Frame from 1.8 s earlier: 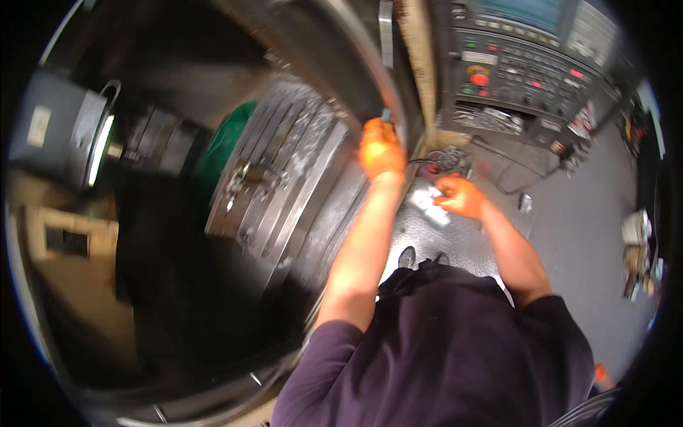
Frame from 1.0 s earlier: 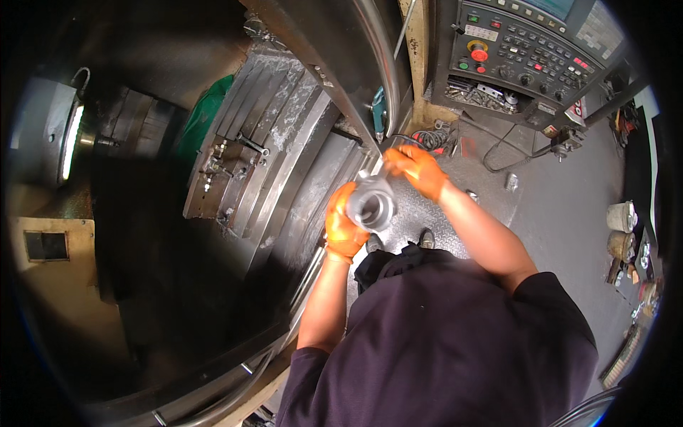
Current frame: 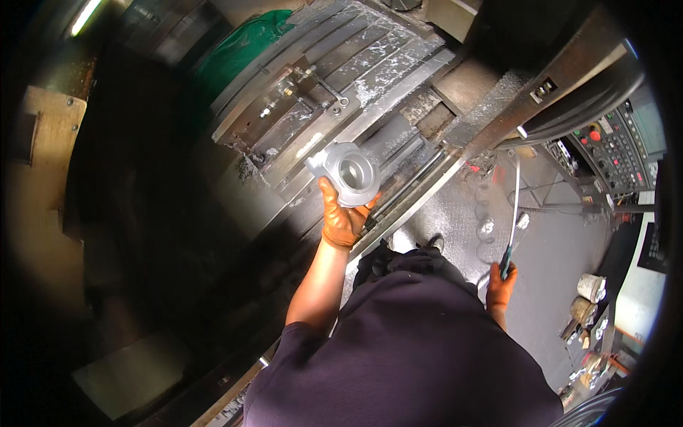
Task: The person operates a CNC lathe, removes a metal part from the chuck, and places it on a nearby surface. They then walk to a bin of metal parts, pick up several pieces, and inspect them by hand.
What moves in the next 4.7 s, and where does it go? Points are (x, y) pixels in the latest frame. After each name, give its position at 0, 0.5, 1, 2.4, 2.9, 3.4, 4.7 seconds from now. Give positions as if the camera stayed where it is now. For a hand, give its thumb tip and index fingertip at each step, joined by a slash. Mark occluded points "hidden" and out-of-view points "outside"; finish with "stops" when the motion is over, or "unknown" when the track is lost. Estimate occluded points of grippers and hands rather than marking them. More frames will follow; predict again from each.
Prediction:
silver cast metal housing: (348, 173) (317, 197) (302, 227) (391, 209) (339, 171) (333, 124) (295, 102)
teal air blow gun with long nozzle: (506, 259) (400, 164) (391, 151) (530, 112) (528, 139) (528, 139) hidden
left hand: (319, 181)/(351, 162) (293, 211)/(317, 191) (279, 238)/(306, 221) (364, 220)/(393, 199) (313, 179)/(344, 170) (310, 134)/(343, 119) (279, 108)/(293, 100)
right hand: (495, 265)/(506, 259) (404, 178)/(411, 177) (396, 161)/(404, 159) (519, 129)/(530, 121) (450, 158)/(446, 158) (337, 116)/(342, 120) (309, 100)/(311, 100)

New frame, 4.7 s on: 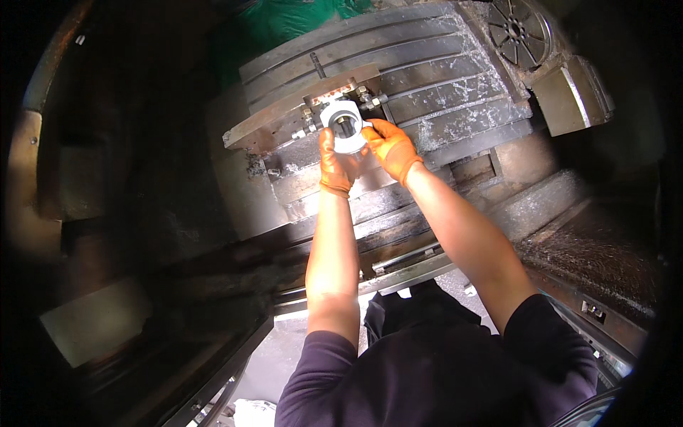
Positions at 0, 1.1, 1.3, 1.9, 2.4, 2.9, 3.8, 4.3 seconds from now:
steel hex nut: hidden (383, 151) (378, 162) (367, 159) (363, 157) stops
left hand: (323, 130)/(343, 121) (357, 136)/(346, 112) (355, 133)/(349, 108) (361, 131)/(345, 106) (360, 132)/(346, 108) (360, 133)/(348, 108) (355, 134)/(345, 112) (349, 133)/(345, 110)
right hand: (362, 131)/(363, 125) (384, 151)/(391, 148) (375, 164)/(379, 158) (359, 163)/(371, 157) (358, 160)/(361, 159) (359, 157)/(366, 157) (360, 160)/(350, 165) (350, 160)/(363, 157)

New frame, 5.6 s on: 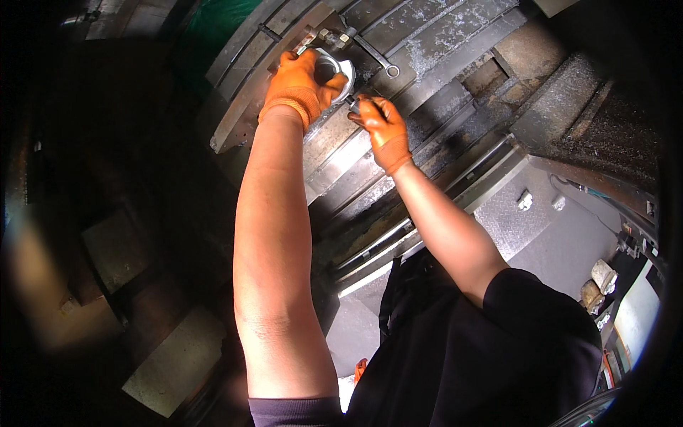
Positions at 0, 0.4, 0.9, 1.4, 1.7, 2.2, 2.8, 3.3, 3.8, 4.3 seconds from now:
left hand: (316, 63)/(306, 57) (322, 60)/(311, 54) (323, 64)/(314, 52) (329, 79)/(320, 55) (323, 63)/(312, 55) (326, 61)/(316, 52) (337, 77)/(319, 53) (336, 80)/(319, 55) stops
right hand: (363, 105)/(365, 97) (365, 95)/(352, 110) (355, 107)/(362, 106) (350, 110)/(364, 98) (353, 105)/(365, 96) (366, 101)/(363, 96) (360, 118)/(356, 111) (357, 115)/(354, 106) (349, 116)/(355, 104) (364, 90)/(352, 98)

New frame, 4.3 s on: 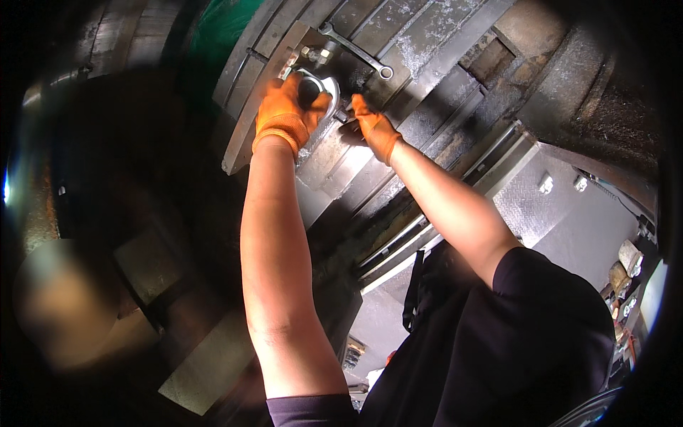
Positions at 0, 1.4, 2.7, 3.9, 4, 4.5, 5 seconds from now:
steel combination wrench: (356, 50) (351, 46) (368, 51) (363, 26) (355, 28) (388, 68) (392, 67)
right hand: (352, 102)/(344, 110) (360, 54)/(365, 54) (415, 103)/(385, 93) (406, 57)/(380, 60) (402, 59)/(379, 61) (392, 76)/(390, 65) (393, 73)/(394, 59)

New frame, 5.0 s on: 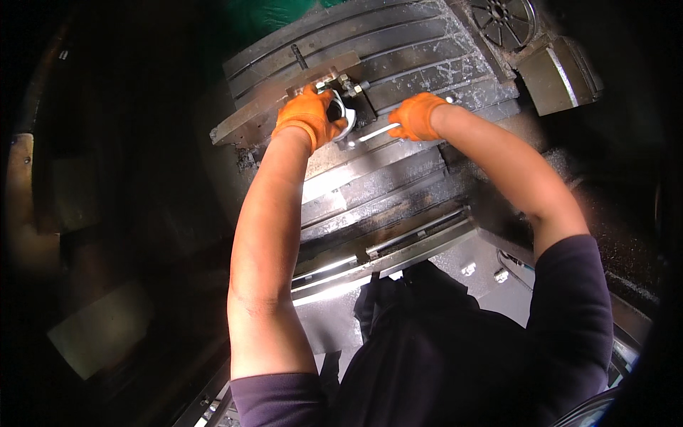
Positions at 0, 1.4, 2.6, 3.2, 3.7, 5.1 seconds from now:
silver cast metal housing: (334, 114) (332, 110) (342, 104) (340, 106) (335, 109) (319, 100)
steel combination wrench: (395, 125) (376, 119) stops
steel clamping bolt: hidden (286, 123) (291, 122) (295, 120) (299, 115) hidden
left hand: (341, 123)/(330, 99) (281, 126)/(284, 132) (283, 113)/(290, 109) (291, 109)/(298, 112) (291, 104)/(308, 118) (293, 305)/(289, 305)
right hand: (398, 131)/(402, 121) (345, 97)/(364, 66) (358, 90)/(369, 61) (354, 92)/(371, 60) (348, 94)/(369, 63) (441, 191)/(441, 181)

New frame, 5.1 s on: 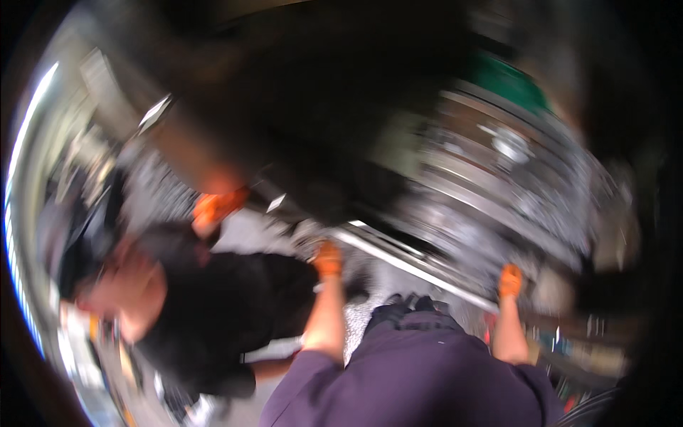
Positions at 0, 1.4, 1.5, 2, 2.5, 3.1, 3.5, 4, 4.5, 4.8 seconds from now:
steel combination wrench: (523, 185) (523, 185) (523, 185) (523, 185) (523, 177) (490, 244) (365, 277) (310, 238) (354, 267) (383, 287)
dark sliding machine door with steel handle and latch: (587, 333) (587, 333) (587, 333) (587, 333) (587, 333) (587, 333) (603, 335) (601, 336) (613, 335) (596, 351)
dark sliding machine door with steel handle and window: (197, 139) (197, 139) (197, 139) (197, 139) (197, 139) (197, 139) (197, 139) (258, 104) (312, 117) (344, 142)
left hand: (337, 247)/(334, 244) (361, 297)/(356, 298) (369, 301)/(368, 295) (516, 217)/(516, 205) (509, 201)/(508, 201) (479, 225)/(475, 221) (353, 229)/(335, 219) (316, 212)/(309, 205) (374, 253)/(369, 242) (402, 272)/(399, 262)
right hand: (507, 274)/(511, 269) (558, 386)/(558, 381) (557, 388)/(557, 383) (539, 416)/(546, 407) (522, 405)/(525, 404) (547, 366)/(548, 360) (575, 357)/(581, 343) (596, 341)/(599, 334) (574, 334)/(580, 328) (546, 327)/(554, 319)

